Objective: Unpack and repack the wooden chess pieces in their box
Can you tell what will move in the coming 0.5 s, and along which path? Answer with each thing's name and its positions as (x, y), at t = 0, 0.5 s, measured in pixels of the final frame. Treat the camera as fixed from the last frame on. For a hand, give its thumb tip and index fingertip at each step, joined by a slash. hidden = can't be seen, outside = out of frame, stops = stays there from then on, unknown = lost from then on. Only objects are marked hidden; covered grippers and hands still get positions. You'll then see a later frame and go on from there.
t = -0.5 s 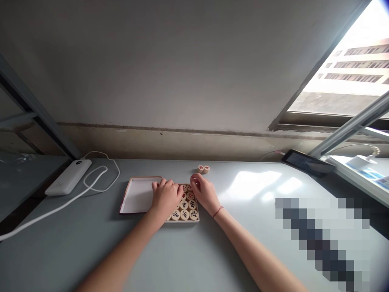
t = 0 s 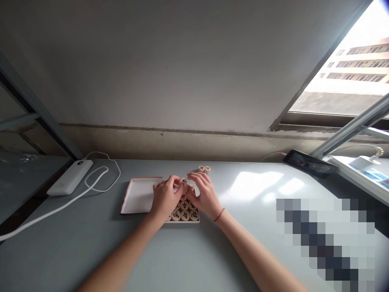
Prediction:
round wooden chess piece: (188, 186) (216, 169)
round wooden chess piece: (182, 182) (174, 174)
left hand: (184, 182)/(181, 185) (176, 177)/(173, 173)
right hand: (190, 187)/(186, 180) (216, 169)/(214, 170)

